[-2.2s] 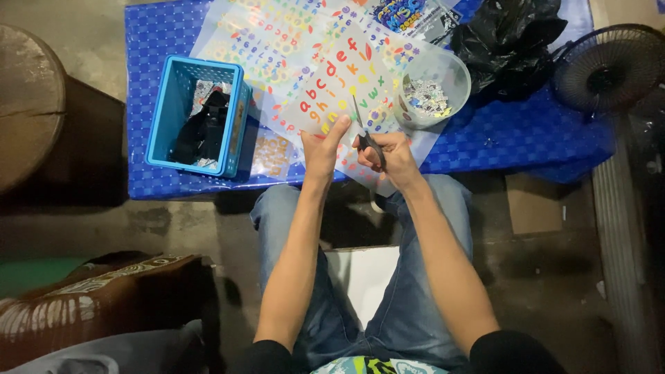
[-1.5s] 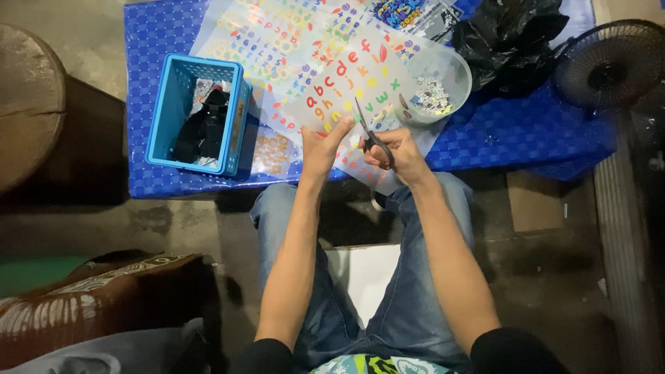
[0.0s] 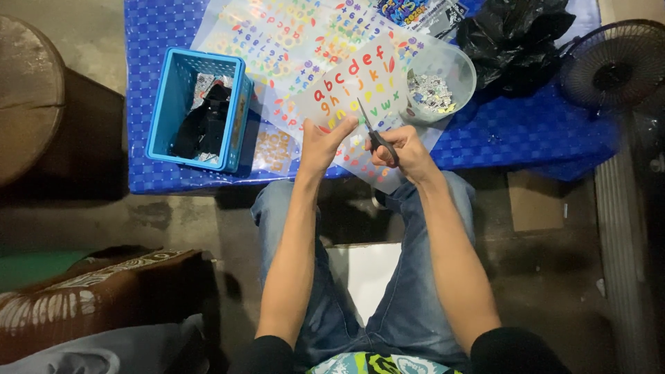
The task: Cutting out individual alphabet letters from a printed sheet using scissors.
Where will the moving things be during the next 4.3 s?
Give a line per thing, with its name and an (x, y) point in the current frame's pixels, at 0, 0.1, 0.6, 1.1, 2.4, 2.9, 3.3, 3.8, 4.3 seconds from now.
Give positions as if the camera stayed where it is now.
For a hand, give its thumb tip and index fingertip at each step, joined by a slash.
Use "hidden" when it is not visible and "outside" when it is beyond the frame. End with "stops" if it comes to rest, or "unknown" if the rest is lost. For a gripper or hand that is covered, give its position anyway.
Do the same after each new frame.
black-handled scissors: (373, 134) (373, 133) (374, 131) (373, 130) (457, 103) (430, 97) (396, 152) (361, 141) (367, 130)
small translucent alphabet sheet: (355, 91) (356, 92) (358, 90) (358, 90) (414, 95) (377, 94) (367, 114) (373, 114) (384, 111)
left hand: (361, 120)/(352, 101) (361, 121)/(352, 102) (365, 117)/(355, 99) (367, 117)/(354, 100) (387, 130)/(363, 106) (354, 104)/(359, 109) (333, 103)/(340, 110) (341, 103)/(343, 103) (357, 108)/(357, 107)
right hand: (368, 148)/(382, 164) (370, 145)/(381, 162) (369, 143)/(377, 159) (367, 145)/(381, 160) (424, 88)/(450, 84) (400, 101)/(435, 87) (365, 153)/(389, 124) (344, 155)/(352, 150) (350, 141)/(359, 152)

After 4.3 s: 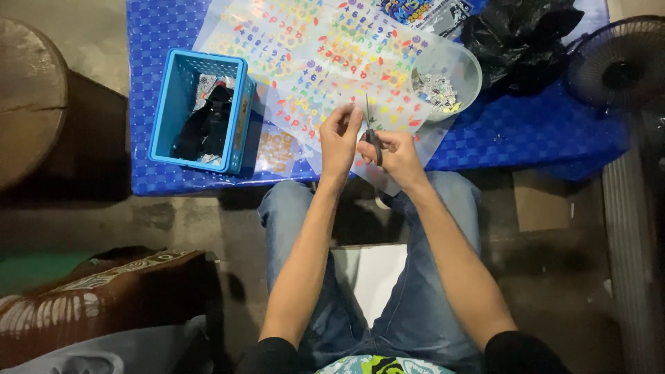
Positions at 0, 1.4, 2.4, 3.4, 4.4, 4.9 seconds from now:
black-handled scissors: (371, 132) (378, 133) (381, 133) (389, 137) (390, 145) (385, 133)
small translucent alphabet sheet: (388, 112) (398, 102) (398, 104) (393, 110) (392, 117) (393, 100)
left hand: (361, 110)/(360, 108) (370, 112)/(373, 117) (370, 109)/(374, 116) (370, 113)/(374, 121) (369, 123)/(370, 125) (368, 114)/(367, 109)
right hand: (354, 143)/(363, 154) (367, 152)/(372, 148) (368, 152)/(379, 159) (382, 160)/(384, 152) (383, 166)/(382, 154) (374, 153)/(378, 145)

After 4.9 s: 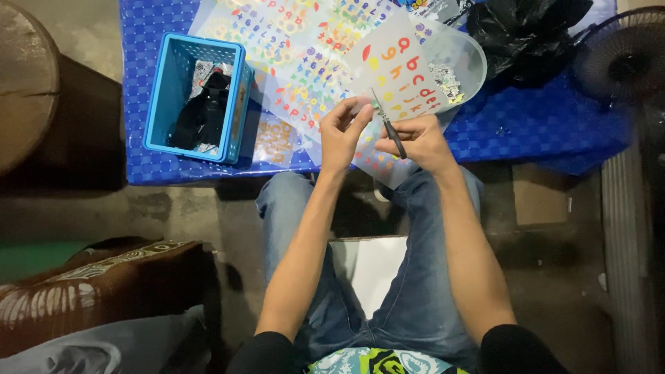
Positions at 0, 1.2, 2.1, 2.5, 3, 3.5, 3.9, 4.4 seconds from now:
black-handled scissors: (388, 125) (387, 135) (380, 121) (382, 122) (388, 126) (389, 129) (388, 127) (409, 100)
small translucent alphabet sheet: (397, 90) (393, 111) (396, 96) (394, 99) (393, 107) (390, 113) (384, 119) (383, 123)
left hand: (371, 104)/(370, 99) (369, 111)/(373, 115) (366, 100)/(368, 100) (367, 103)/(369, 101) (371, 109)/(374, 109) (374, 117)/(377, 116) (375, 119)/(376, 121) (376, 119)/(377, 122)
right hand: (375, 145)/(380, 137) (378, 156)/(378, 146) (366, 138)/(371, 139) (370, 140)/(374, 136) (378, 144)/(382, 139) (379, 148)/(384, 146) (380, 146)/(385, 142) (381, 115)/(393, 101)

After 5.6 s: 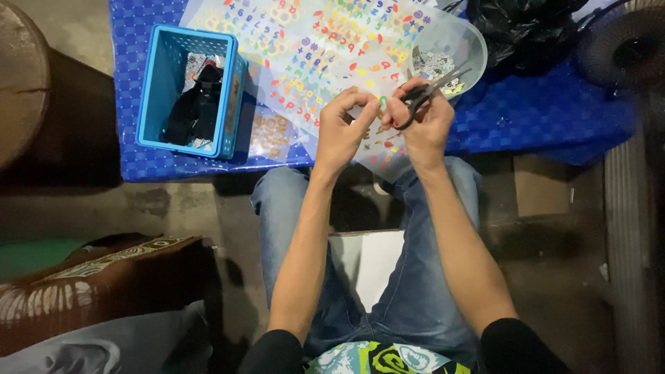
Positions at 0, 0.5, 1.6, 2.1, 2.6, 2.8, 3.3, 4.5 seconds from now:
black-handled scissors: (428, 90) (430, 90) (384, 127) stops
right hand: (389, 97)/(404, 88) (389, 98)/(405, 88) (371, 149)/(379, 140) (373, 148)/(378, 139) (374, 150)/(378, 141) stops

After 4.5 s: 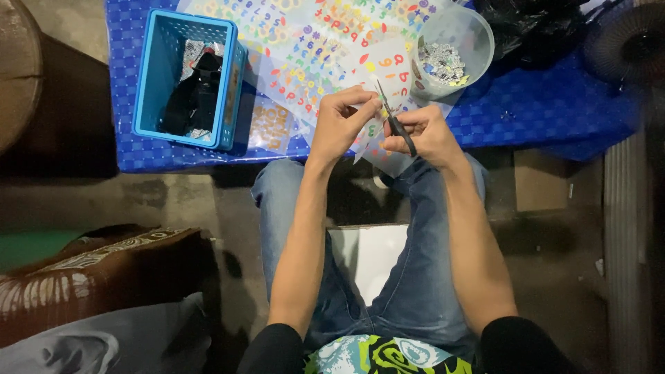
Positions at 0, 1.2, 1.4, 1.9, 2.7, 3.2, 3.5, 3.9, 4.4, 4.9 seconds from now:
small translucent alphabet sheet: (384, 104) (380, 114) (379, 114) (375, 120) (377, 115) stops

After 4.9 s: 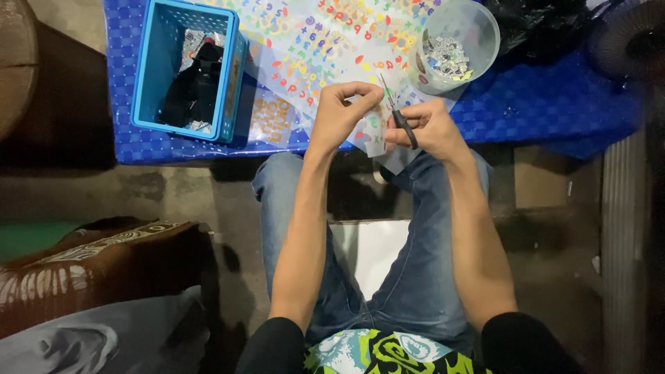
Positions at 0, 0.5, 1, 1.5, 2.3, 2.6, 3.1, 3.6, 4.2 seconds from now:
small translucent alphabet sheet: (381, 104) (379, 101) (379, 100) (376, 100) (378, 88) (376, 87) (377, 87) (380, 93) (377, 102)
left hand: (379, 94)/(383, 91) (384, 94)/(386, 93) (384, 92)/(384, 90) (381, 83)/(381, 88) (384, 80)/(384, 82) (380, 80)/(381, 81) (382, 80)/(383, 81) (383, 82)/(384, 83) (380, 89)/(380, 92)
right hand: (379, 137)/(388, 133) (375, 136)/(384, 132) (371, 131)/(383, 137) (374, 133)/(386, 131) (371, 118)/(384, 135) (371, 115)/(386, 135) (368, 114)/(381, 131) (370, 115)/(382, 128) (367, 129)/(385, 137)

